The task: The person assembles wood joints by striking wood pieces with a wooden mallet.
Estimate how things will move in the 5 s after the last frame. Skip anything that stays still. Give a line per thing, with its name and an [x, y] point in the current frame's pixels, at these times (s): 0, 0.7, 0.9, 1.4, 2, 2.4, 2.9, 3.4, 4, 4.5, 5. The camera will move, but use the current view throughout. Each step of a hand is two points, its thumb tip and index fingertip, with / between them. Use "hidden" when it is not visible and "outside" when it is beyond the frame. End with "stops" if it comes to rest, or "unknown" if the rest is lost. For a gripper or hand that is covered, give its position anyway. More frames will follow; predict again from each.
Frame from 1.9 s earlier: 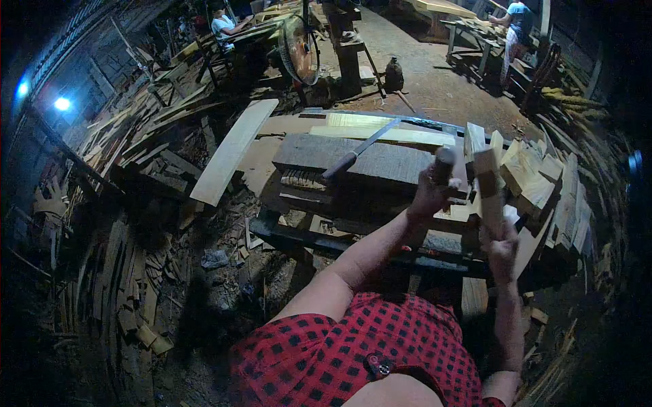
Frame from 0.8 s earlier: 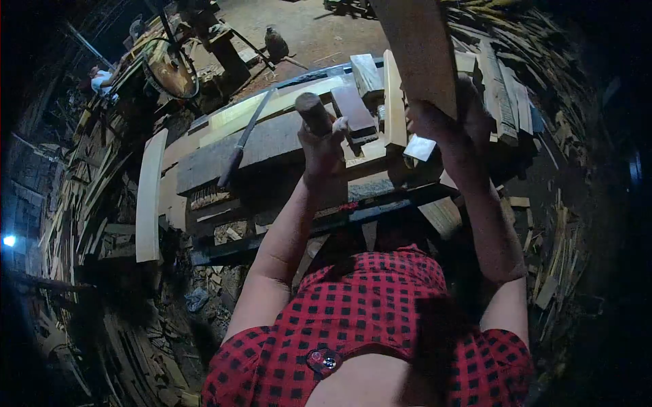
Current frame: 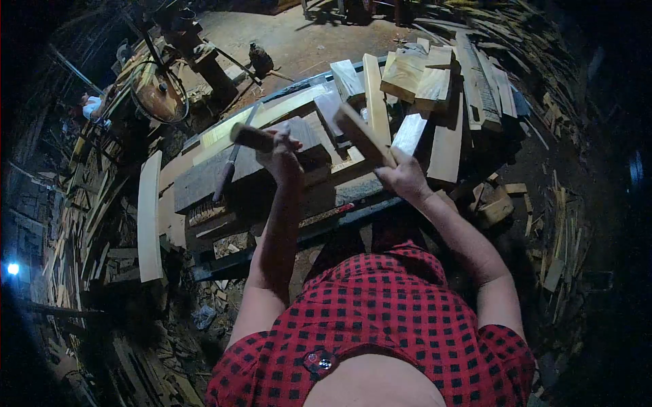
wooden-handled chisel: [271, 142] [306, 133] [311, 131] [316, 128] [328, 127] [327, 131] [300, 142] [284, 145] [286, 142] [287, 140] [292, 138]
flat wooden stick mallet: [369, 140] [374, 158] [373, 157] [371, 157] [346, 93] [367, 72] [380, 109] [372, 164] [373, 164] [365, 151] [278, 90]
left hand: [289, 127]/[283, 132] [331, 123]/[322, 128] [338, 127]/[330, 127] [345, 129]/[333, 120] [348, 137]/[343, 122] [349, 140]/[341, 130] [323, 135]/[315, 139] [300, 133]/[290, 134] [301, 130]/[293, 130] [306, 130]/[296, 134] [312, 132]/[299, 128]
right hand: [376, 168]/[385, 159] [380, 180]/[388, 176] [380, 180]/[387, 176] [380, 181]/[386, 178] [390, 128]/[385, 102] [396, 112]/[400, 90] [390, 150]/[395, 132] [383, 191]/[393, 178] [383, 191]/[392, 178] [379, 181]/[382, 172] [310, 111]/[313, 86]

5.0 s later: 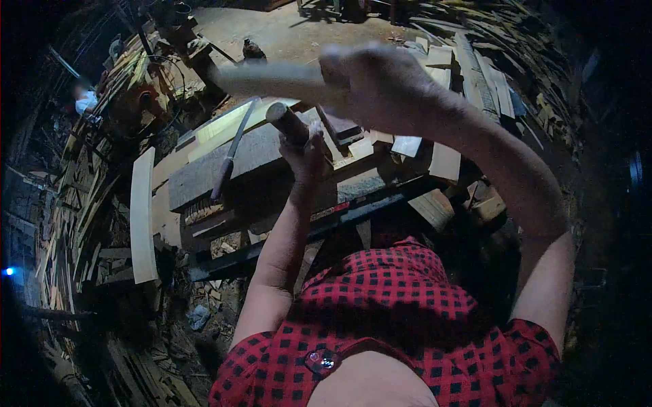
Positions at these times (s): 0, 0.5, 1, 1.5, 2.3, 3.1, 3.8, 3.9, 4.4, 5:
wooden-handled chisel: [297, 133] [299, 136] [292, 143] [309, 147] [336, 144] [342, 148] [309, 144] [314, 143] [320, 135] [330, 135]
flat wooden stick mallet: [295, 81] [250, 53] [306, 119] [367, 160] [357, 121] [388, 115] [377, 157] [377, 157] [377, 156] [426, 75]
left hand: [318, 128]/[304, 123] [319, 130]/[305, 124] [309, 132]/[300, 133] [333, 151]/[327, 142] [362, 149]/[356, 143] [364, 160]/[357, 148] [332, 133]/[322, 137] [339, 135]/[329, 137] [347, 130]/[338, 135] [353, 134]/[346, 134]
right hand: [329, 105]/[332, 80] [299, 99]/[301, 58] [337, 144]/[341, 117] [377, 186]/[387, 179] [389, 152]/[392, 125] [410, 156]/[413, 131] [383, 183]/[394, 175] [383, 183]/[394, 176] [385, 183]/[395, 175] [432, 126]/[434, 102]

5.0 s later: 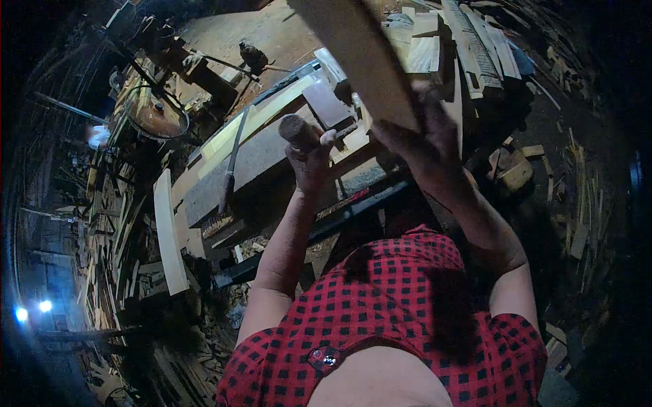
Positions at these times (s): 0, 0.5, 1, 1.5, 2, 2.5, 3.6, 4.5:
wooden-handled chisel: [306, 139] [309, 137] [313, 142] [285, 159] [280, 162] [274, 158] [275, 164] [327, 157]
flat wooden stick mallet: [367, 61] [323, 72] [331, 129] [365, 113] [376, 151] [375, 150] [310, 104] [362, 135]
left hand: [330, 133]/[323, 135] [333, 134]/[325, 137] [341, 134]/[332, 137] [309, 146]/[298, 151] [291, 143]/[288, 149] [286, 139]/[284, 147] [295, 147]/[289, 152] [336, 177]/[335, 169]
right hand: [383, 122]/[389, 89] [366, 133]/[370, 91] [375, 154]/[369, 116] [388, 156]/[389, 133] [386, 178]/[396, 164] [386, 178]/[396, 162] [340, 140]/[340, 113] [368, 162]/[373, 156]

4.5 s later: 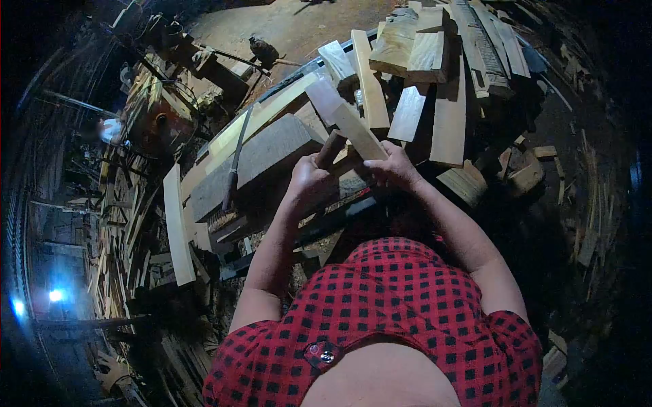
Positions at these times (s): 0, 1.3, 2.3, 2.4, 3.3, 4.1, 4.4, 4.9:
left hand: [333, 177]/[333, 169] [326, 174]/[322, 165] [329, 176]/[327, 156] [329, 177]/[328, 158] [337, 179]/[339, 157] [332, 178]/[323, 154] [329, 179]/[326, 159] [333, 181]/[331, 157]

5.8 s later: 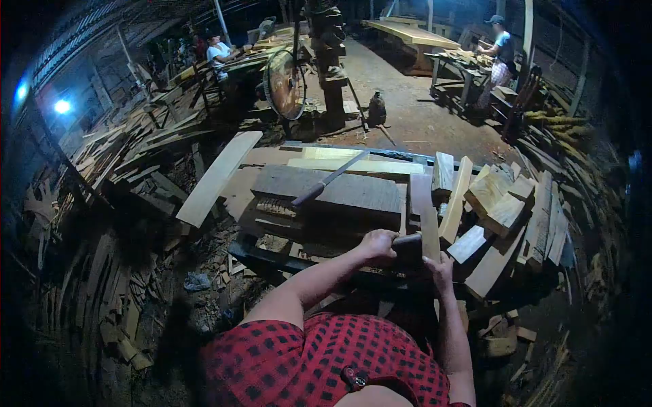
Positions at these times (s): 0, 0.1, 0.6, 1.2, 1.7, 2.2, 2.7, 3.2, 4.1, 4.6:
wooden-handled chisel: [398, 242] [397, 243] [393, 196] [402, 200] [410, 200] [419, 208] [424, 211] [414, 204] [414, 200] [420, 210]
flat wooden stick mallet: [430, 237] [431, 237] [431, 235] [430, 236] [431, 238] [519, 194] [454, 209] [458, 213] [457, 218] [492, 169]
left hand: [394, 254]/[398, 237] [393, 256]/[398, 234] [412, 204]/[406, 196] [422, 204]/[418, 195] [429, 209]/[424, 203] [431, 220]/[432, 208] [433, 226]/[436, 213] [426, 219]/[427, 205] [430, 213]/[423, 207] [432, 224]/[433, 210]
right hand: [426, 257]/[428, 253] [426, 257]/[428, 252] [427, 254]/[431, 252] [425, 255]/[428, 253] [426, 255]/[429, 252] [481, 232]/[493, 221] [457, 246]/[465, 228] [452, 248]/[456, 233] [453, 251]/[460, 233] [490, 217]/[500, 205]

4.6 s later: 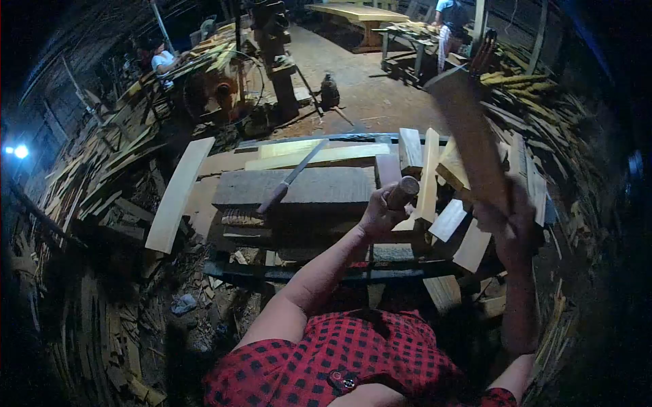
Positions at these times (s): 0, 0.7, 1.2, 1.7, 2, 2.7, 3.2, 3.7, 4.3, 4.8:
wooden-handled chisel: [396, 198] [359, 193] [365, 188] [379, 188] [393, 197] [374, 197] [355, 204] [356, 192] [354, 203] [340, 205]
flat wooden stick mallet: [477, 151] [409, 231] [411, 234] [452, 179] [429, 188] [424, 216] [411, 232] [470, 170] [390, 206] [413, 229]
left hand: [412, 211]/[410, 196] [381, 191]/[372, 191] [388, 185]/[380, 186] [399, 191]/[390, 191] [415, 200]/[412, 185] [394, 202]/[390, 192] [375, 206]/[365, 192] [375, 200]/[367, 190] [375, 205]/[366, 186] [360, 202]/[348, 197]
right hand: [481, 205]/[488, 189] [411, 257]/[421, 252] [410, 259]/[420, 254] [454, 223]/[459, 207] [452, 218]/[460, 200] [431, 251]/[429, 232] [410, 255]/[414, 250] [452, 203]/[459, 183] [417, 230]/[419, 210] [412, 254]/[419, 250]

